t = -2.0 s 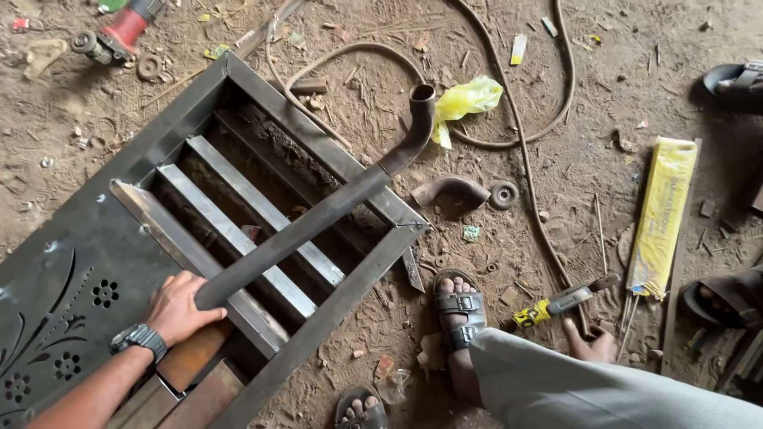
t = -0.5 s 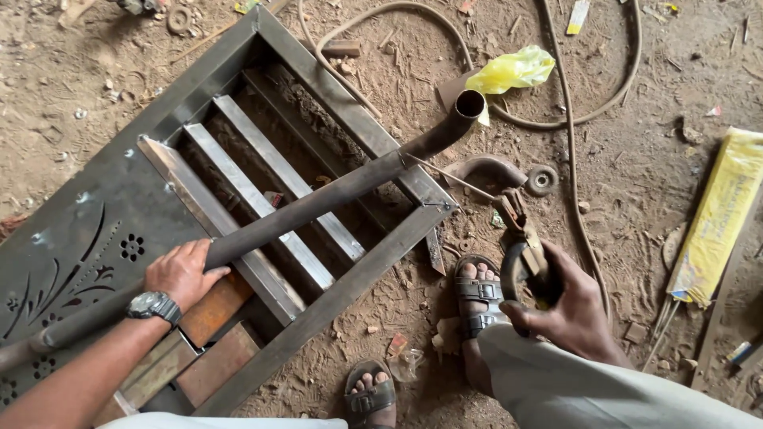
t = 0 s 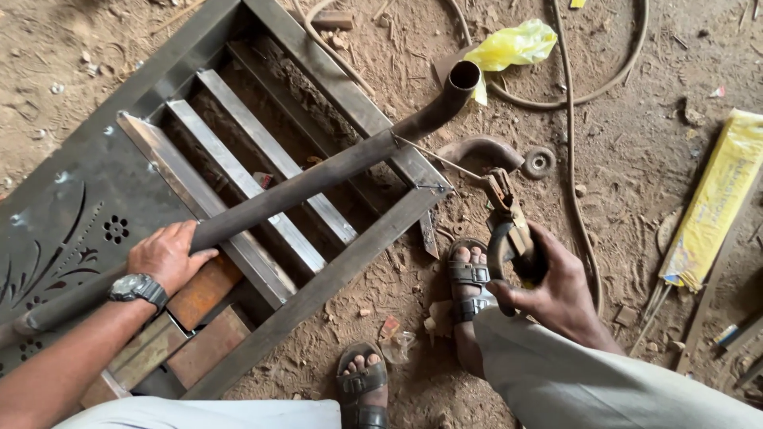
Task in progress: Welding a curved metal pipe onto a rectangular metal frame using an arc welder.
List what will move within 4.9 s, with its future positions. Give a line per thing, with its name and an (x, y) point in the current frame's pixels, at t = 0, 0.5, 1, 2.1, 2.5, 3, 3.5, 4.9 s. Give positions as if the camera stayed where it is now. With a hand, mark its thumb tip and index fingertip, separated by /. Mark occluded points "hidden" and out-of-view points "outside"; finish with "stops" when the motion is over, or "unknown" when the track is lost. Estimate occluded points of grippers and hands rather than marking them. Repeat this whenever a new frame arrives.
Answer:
welding electrode holder with yellow tape: (513, 226) (531, 228) (509, 224) (490, 235) (488, 238) (505, 226) (500, 221) (502, 218)
right hand: (493, 288)/(522, 220) (525, 260)/(531, 224) (505, 285)/(537, 215) (483, 302)/(513, 222) (479, 306)/(505, 225) (481, 284)/(517, 219) (482, 283)/(518, 214) (485, 281)/(513, 215)

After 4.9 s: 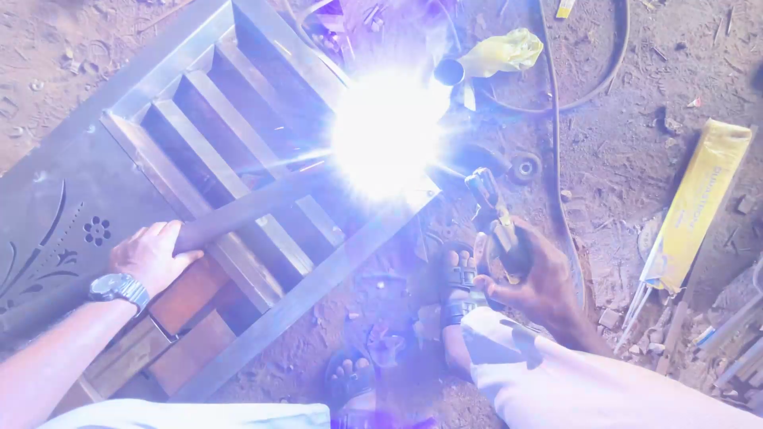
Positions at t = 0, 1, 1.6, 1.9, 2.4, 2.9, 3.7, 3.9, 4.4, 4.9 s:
welding electrode holder with yellow tape: (497, 222) (495, 219) (502, 224) (501, 225) (500, 223) (505, 226) (516, 242) (559, 262) (620, 283) (605, 285)
long metal pipe with curved end: (248, 209) (248, 209) (250, 209) (250, 208) (250, 203) (254, 202) (261, 197) (271, 189) hidden hidden
left hand: (200, 256)/(177, 233) (203, 255)/(181, 227) (203, 253)/(181, 223) (203, 255)/(182, 223) (207, 247)/(186, 219) (207, 246)/(187, 215) (208, 240)/(190, 209) (219, 230)/(201, 198) unknown
right hand: (479, 284)/(507, 218) (478, 285)/(510, 217) (485, 284)/(517, 220) (482, 287)/(516, 222) (480, 286)/(508, 221) (482, 288)/(516, 225) (498, 298)/(530, 233) (537, 304)/(573, 244) (641, 278)/(623, 275) (664, 261)/(680, 274)

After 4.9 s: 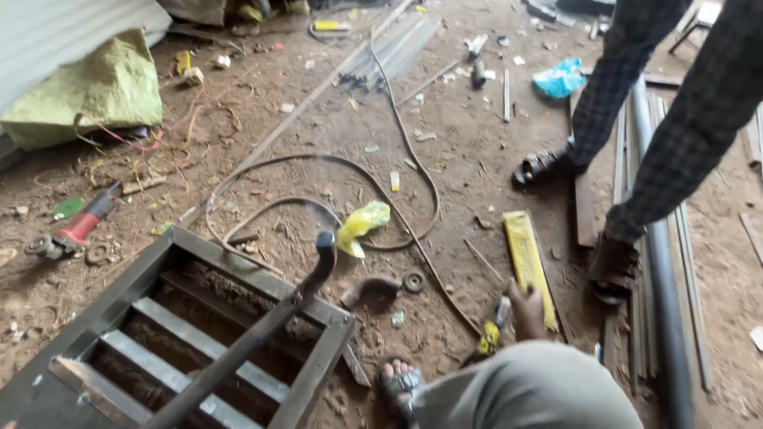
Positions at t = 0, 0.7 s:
right hand: (510, 283)/(528, 286) (509, 253)/(499, 225)

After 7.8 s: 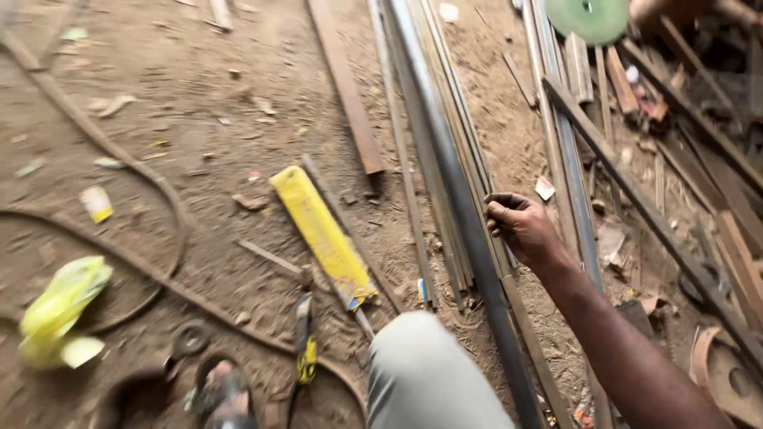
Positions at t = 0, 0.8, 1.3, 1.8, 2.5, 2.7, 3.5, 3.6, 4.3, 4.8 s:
welding electrode holder with yellow tape: (305, 331) (305, 331) (305, 331) (295, 305) (221, 292) (164, 325) outside outside outside outside
left hand: outside/(168, 409) outside outside outside outside outside outside outside outside outside
right hand: (496, 202)/(492, 199) outside (238, 326)/(251, 321) (257, 298)/(299, 273) (210, 321)/(221, 307) (122, 392)/(123, 344) outside outside outside outside

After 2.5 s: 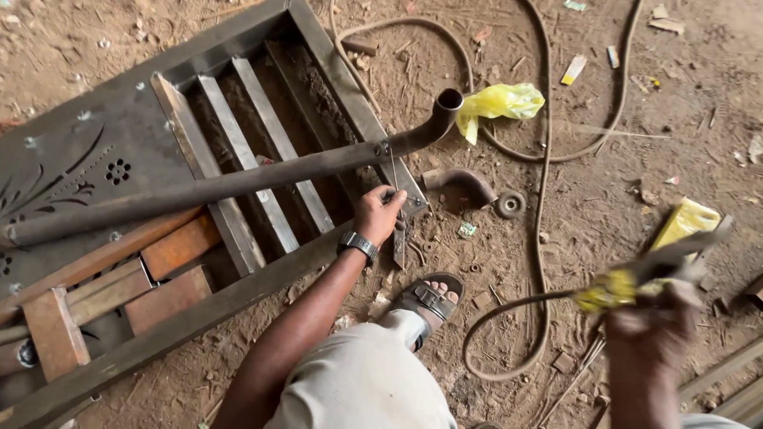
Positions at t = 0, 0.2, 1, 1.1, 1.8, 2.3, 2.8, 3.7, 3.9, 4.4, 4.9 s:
welding electrode holder with yellow tape: (650, 268) (700, 271) (501, 233) (491, 229) (468, 226) (467, 225) (475, 219) (465, 224) stops
right hand: (662, 286)/(659, 282) (740, 305)/(684, 251) (472, 295)/(509, 228) (463, 289)/(504, 225) (436, 279)/(479, 222) (437, 278)/(480, 221) (440, 273)/(488, 219) (432, 274)/(476, 220) stops

